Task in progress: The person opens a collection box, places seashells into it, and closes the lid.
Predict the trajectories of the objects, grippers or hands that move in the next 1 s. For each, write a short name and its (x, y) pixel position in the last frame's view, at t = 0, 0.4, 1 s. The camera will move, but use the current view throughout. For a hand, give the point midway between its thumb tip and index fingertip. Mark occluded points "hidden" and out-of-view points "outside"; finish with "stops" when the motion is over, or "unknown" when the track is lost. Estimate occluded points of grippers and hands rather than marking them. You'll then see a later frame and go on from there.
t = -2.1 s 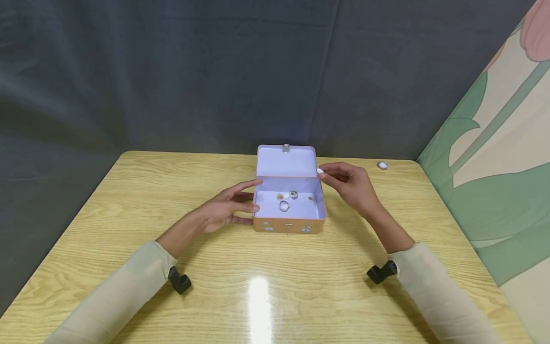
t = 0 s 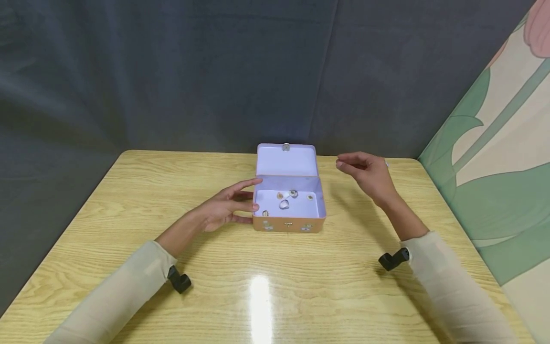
right hand: (344, 161) (362, 155) (380, 150)

